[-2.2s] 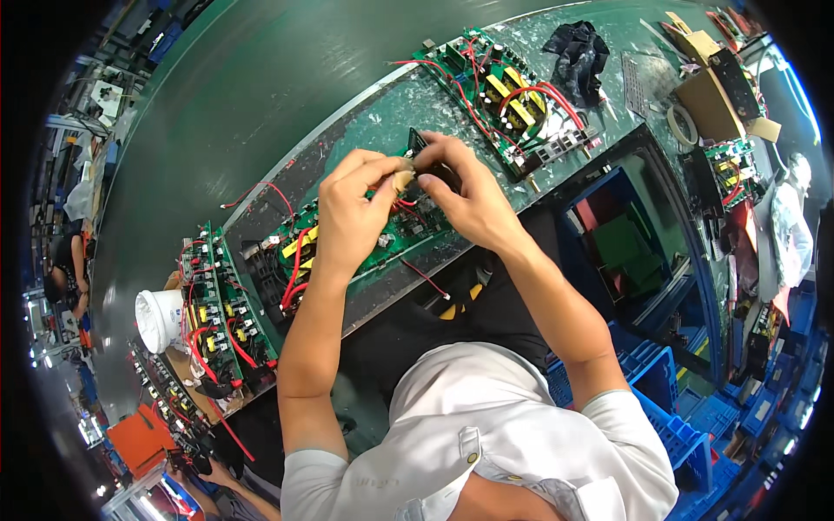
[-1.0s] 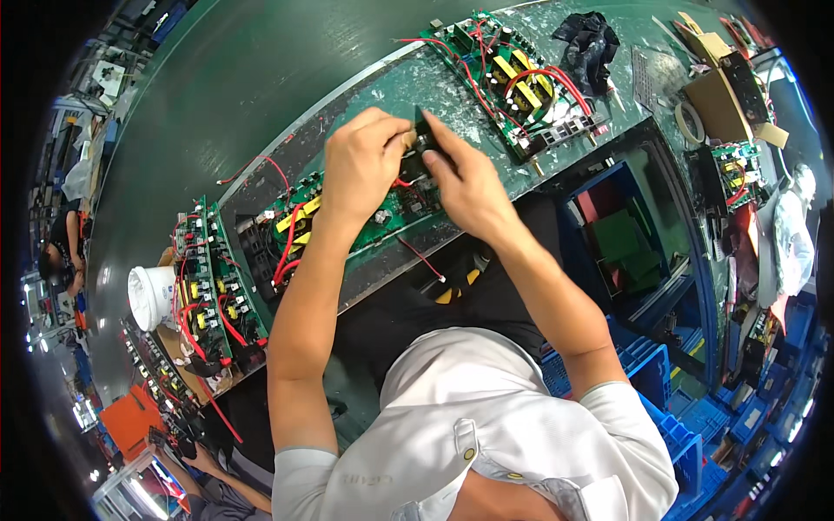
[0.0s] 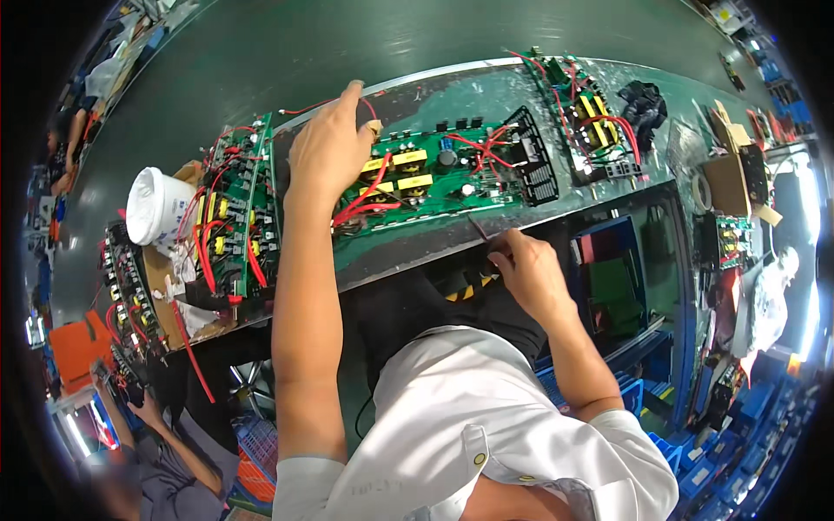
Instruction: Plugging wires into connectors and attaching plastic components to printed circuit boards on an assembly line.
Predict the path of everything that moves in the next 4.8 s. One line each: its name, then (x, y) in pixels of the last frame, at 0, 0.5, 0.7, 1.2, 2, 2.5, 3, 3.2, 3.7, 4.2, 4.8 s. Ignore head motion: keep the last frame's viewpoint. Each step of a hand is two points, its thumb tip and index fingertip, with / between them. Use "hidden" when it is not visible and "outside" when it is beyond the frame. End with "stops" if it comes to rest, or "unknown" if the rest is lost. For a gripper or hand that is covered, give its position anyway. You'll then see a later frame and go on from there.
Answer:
left hand: (368, 125)/(353, 89) (410, 135)/(430, 117) (423, 168)/(432, 151) (465, 202)/(469, 172) (467, 201)/(463, 163) (469, 211)/(471, 171) (471, 224)/(477, 184) (476, 228)/(464, 202) (478, 226)/(469, 202) (471, 236)/(467, 218) (454, 191)/(463, 165)
right hand: (493, 257)/(502, 248) (496, 208)/(494, 205) (502, 227)/(505, 219) (510, 191)/(507, 176) (527, 384)/(530, 383) (521, 329)/(511, 310) (489, 211)/(485, 209) (505, 196)/(507, 199) (502, 192)/(511, 196) (508, 198)/(520, 194) (492, 193)/(490, 194)

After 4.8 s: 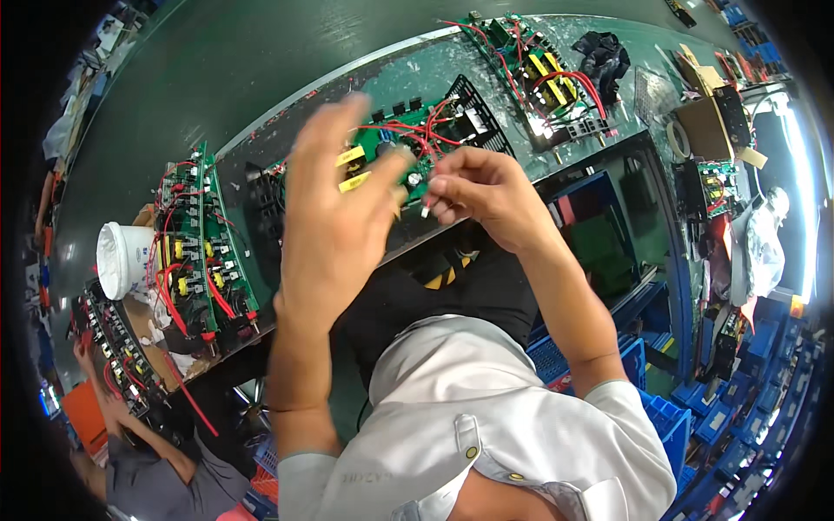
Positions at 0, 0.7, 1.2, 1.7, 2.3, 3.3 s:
left hand: (388, 188)/(392, 158) (401, 205)/(389, 180) (410, 210)/(415, 189) (413, 215)/(420, 197) (415, 215)/(422, 200) (406, 214)/(412, 198)
right hand: (434, 180)/(433, 180) (419, 204)/(414, 197) (459, 174)/(464, 174) (453, 180)/(459, 174) (460, 172)/(455, 164) (446, 186)/(444, 177)

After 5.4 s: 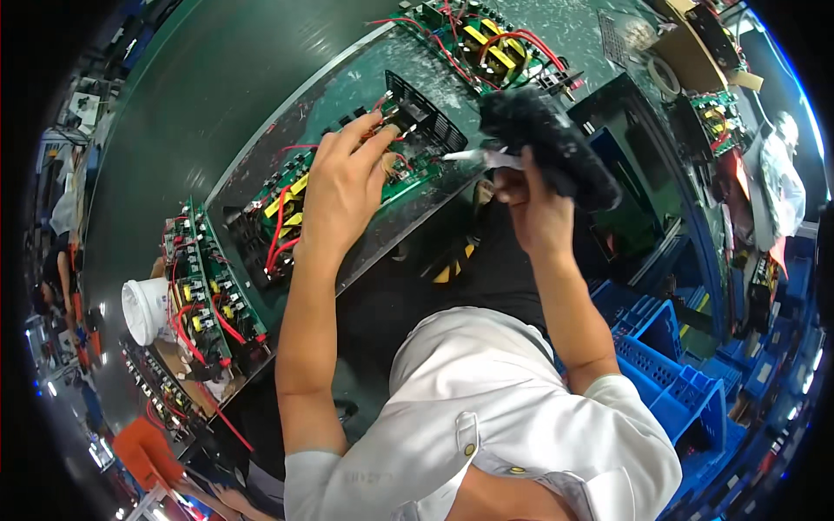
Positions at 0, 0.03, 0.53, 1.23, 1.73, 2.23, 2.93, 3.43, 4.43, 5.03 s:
glue dispenser wrapped in dark cloth: (545, 143) (535, 144) (486, 183) (487, 183) (482, 189) (486, 204) (545, 16) (534, 14) stops
dark perforated strip: (611, 39) (611, 39) (611, 39) (611, 39) (611, 39) (611, 39) (611, 39) (611, 39) outside (306, 141)
left hand: (388, 165)/(391, 138) (382, 163)/(384, 135) (386, 175)/(399, 154) (389, 173)/(393, 152) (386, 175)/(391, 153) (389, 176)/(397, 149) (399, 311)/(393, 297) (395, 299)/(393, 277) (358, 236)/(342, 211) (324, 215)/(293, 182)
right hand: (533, 149)/(512, 145) (511, 156)/(494, 152) (457, 188)/(453, 182) (458, 213)/(451, 197) (455, 205)/(458, 178) (476, 198)/(467, 164) (572, 35)/(573, 31) (480, 14)/(480, 5) outside (330, 125)/(320, 124)

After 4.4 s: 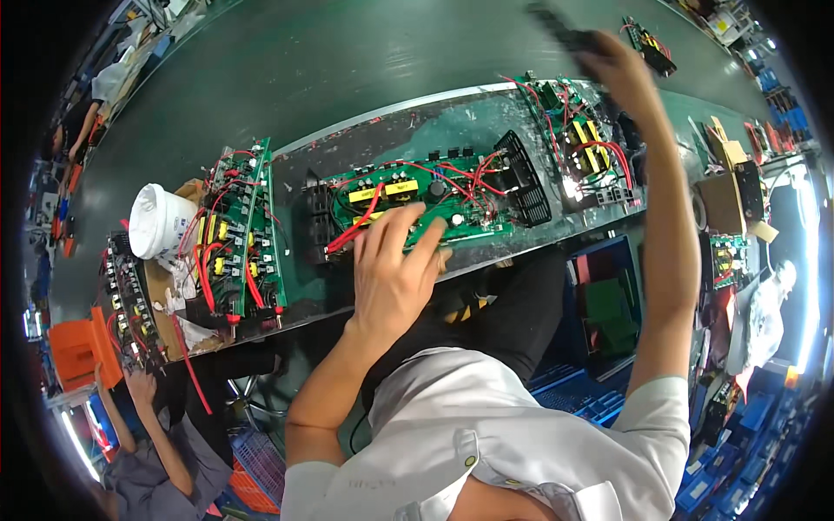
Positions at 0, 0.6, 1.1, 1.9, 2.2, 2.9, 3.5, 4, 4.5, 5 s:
dark perforated strip: (563, 31) (422, 146) (417, 151) (387, 162) (388, 163) (406, 165) (381, 174) (390, 170) (413, 244) (413, 241)
left hand: (437, 254)/(439, 227) (407, 220)/(397, 176) (421, 222)/(422, 187) (424, 222)/(424, 188) (426, 224)/(424, 188) (422, 221)/(420, 185) (423, 224)/(422, 196) (420, 220)/(421, 194) (389, 259)/(379, 240) (383, 249)/(376, 233)
right hand: (577, 57)/(578, 40) (444, 143)/(432, 137) (440, 151)/(423, 144) (420, 157)/(402, 153) (423, 159)/(404, 153) (455, 163)/(434, 155) (421, 177)/(405, 160) (418, 166)/(405, 151) (443, 250)/(435, 227) (443, 238)/(457, 223)

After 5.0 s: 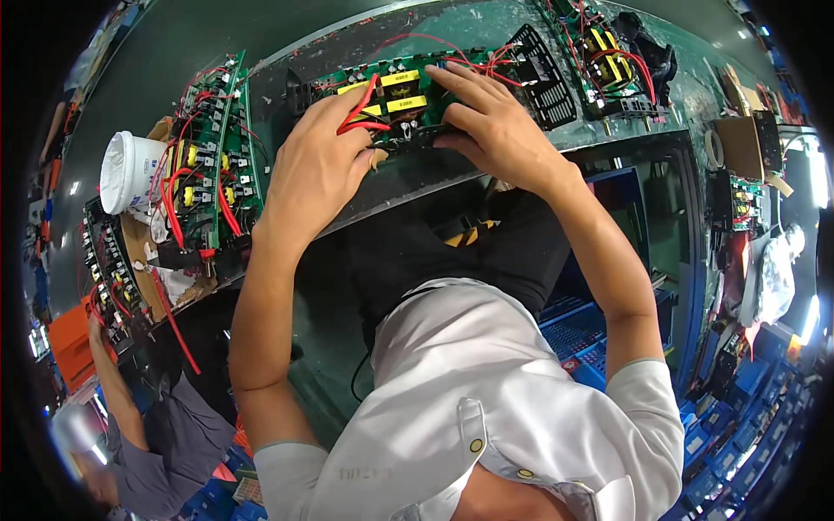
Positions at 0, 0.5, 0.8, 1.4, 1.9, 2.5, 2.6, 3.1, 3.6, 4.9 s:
green circuit board with yellow transformers and red wires: (420, 98) (420, 98) (420, 98) (420, 98) (420, 98) (406, 100) (429, 84) (402, 97) outside hidden
black slotted plastic end panel: (542, 78) (542, 78) (542, 78) (542, 78) (542, 78) (525, 78) (555, 75) (538, 79) outside hidden
dark perforated strip: (410, 138) (408, 133) (407, 134) (410, 132) (406, 129) (699, 76) (714, 105) hidden hidden (701, 106)
right hand: (446, 140)/(461, 121) (444, 137)/(452, 118) (440, 132)/(455, 114) (441, 131)/(453, 108) (440, 119)/(446, 101) (701, 93)/(714, 91) (709, 116)/(721, 114) (642, 94)/(653, 77) (536, 105)/(539, 83) (511, 111)/(523, 85)

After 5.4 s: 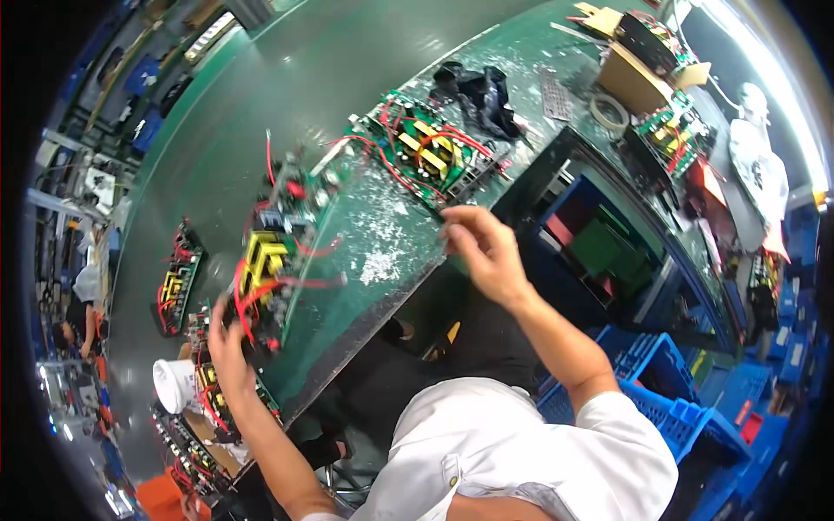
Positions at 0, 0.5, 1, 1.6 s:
green circuit board with yellow transformers and red wires: (276, 250) (327, 293) stops
left hand: (237, 322)/(226, 297) (310, 380)/(286, 352) (412, 368)/(415, 359) (443, 368)/(448, 359)
right hand: (454, 230)/(443, 216) (504, 183)/(502, 174) (746, 210)/(746, 202) (699, 446)/(704, 442)

